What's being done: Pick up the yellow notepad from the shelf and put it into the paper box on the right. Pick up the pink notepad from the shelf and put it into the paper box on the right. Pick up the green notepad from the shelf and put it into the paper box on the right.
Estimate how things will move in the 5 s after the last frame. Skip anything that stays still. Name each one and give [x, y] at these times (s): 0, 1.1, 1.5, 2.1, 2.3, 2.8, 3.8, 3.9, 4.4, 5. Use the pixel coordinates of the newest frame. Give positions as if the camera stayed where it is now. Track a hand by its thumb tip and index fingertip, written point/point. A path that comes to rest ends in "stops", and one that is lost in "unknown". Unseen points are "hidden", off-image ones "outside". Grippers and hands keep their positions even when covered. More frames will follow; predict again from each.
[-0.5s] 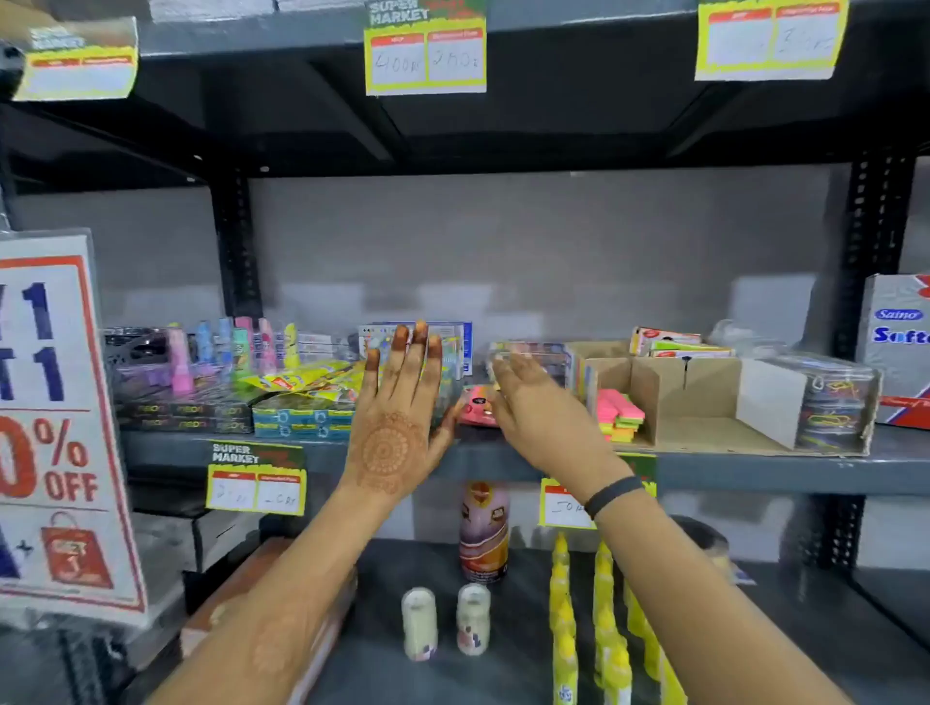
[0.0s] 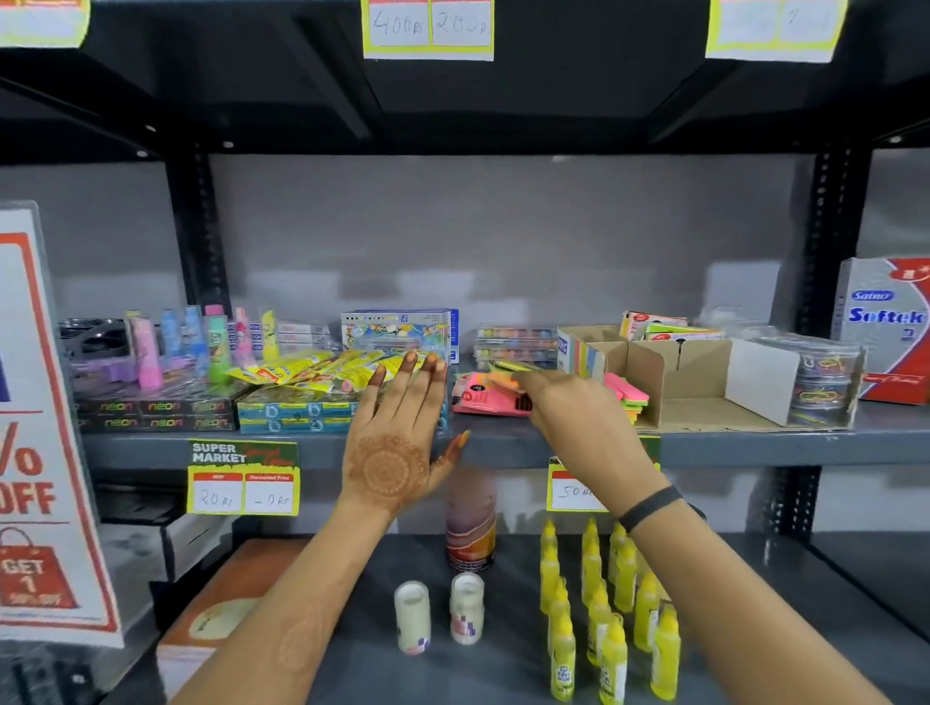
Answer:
orange-yellow notepad: [504, 381] [695, 430] stops
pink notepad: [487, 394] [487, 394] [495, 398] [609, 310] [702, 338] [684, 406] [695, 418] stops
pink notepad: hidden hidden [493, 415] [493, 415] [493, 415] [493, 415] [492, 424] [518, 382] [699, 401] [683, 408]
left hand: [465, 416]/[431, 362] [455, 413]/[427, 370] [456, 412]/[429, 374] [456, 412]/[428, 374] [453, 414]/[428, 374] [457, 411]/[430, 376] [439, 422]/[427, 378] [438, 419]/[425, 381] [455, 401]/[443, 376] [455, 408]/[441, 375]
right hand: [543, 398]/[520, 377] [628, 392]/[596, 350] [491, 450]/[493, 409] [669, 346]/[657, 303] [755, 370]/[747, 339] [712, 424]/[686, 393] [543, 437]/[515, 411] [578, 394]/[555, 366] [747, 421]/[720, 387] [522, 370]/[502, 342]

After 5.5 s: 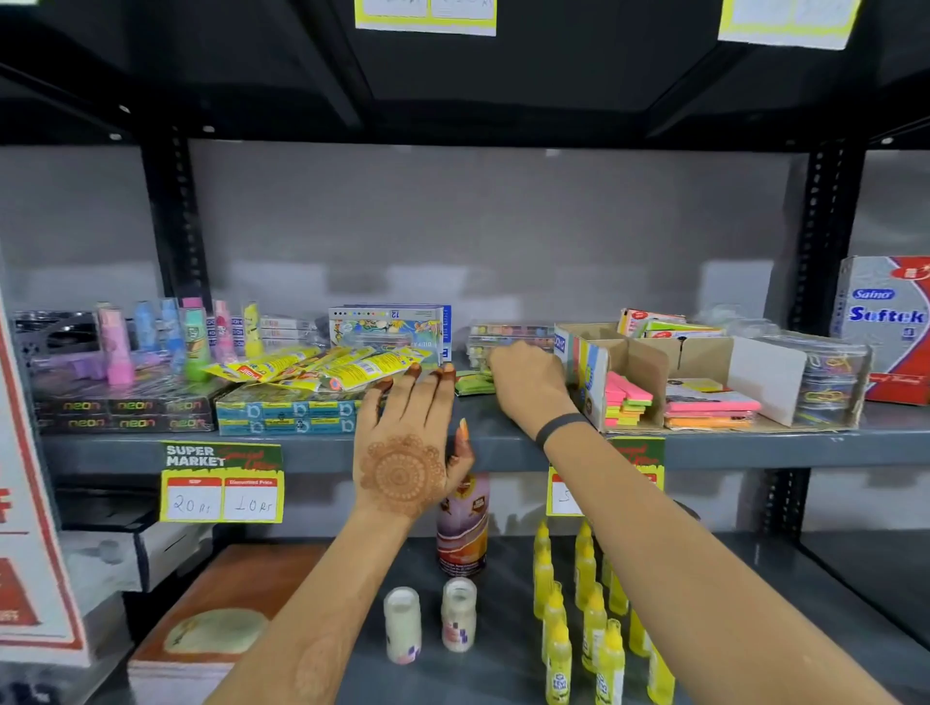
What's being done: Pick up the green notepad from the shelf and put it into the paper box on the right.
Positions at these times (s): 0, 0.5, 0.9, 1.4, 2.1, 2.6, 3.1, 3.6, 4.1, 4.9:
yellow notepad: hidden [588, 251] [694, 368] [711, 391] [711, 391] [711, 391] [711, 391] [711, 391] [711, 391] hidden
yellow notepad: [525, 377] [525, 377] [525, 377] [525, 377] [489, 348] [672, 331] [683, 351] [703, 386] stops
green notepad: [474, 384] [474, 384] [474, 384] [474, 384] [474, 384] [474, 384] [474, 384] [465, 384] [500, 426] [685, 365]
right hand: [518, 365]/[503, 361] [632, 293]/[614, 250] [716, 397]/[693, 369] [565, 361]/[540, 333] [527, 353]/[504, 338] [716, 358]/[694, 328] [679, 374]/[668, 347] [480, 388]/[478, 385] [534, 453]/[502, 415] [705, 384]/[692, 364]

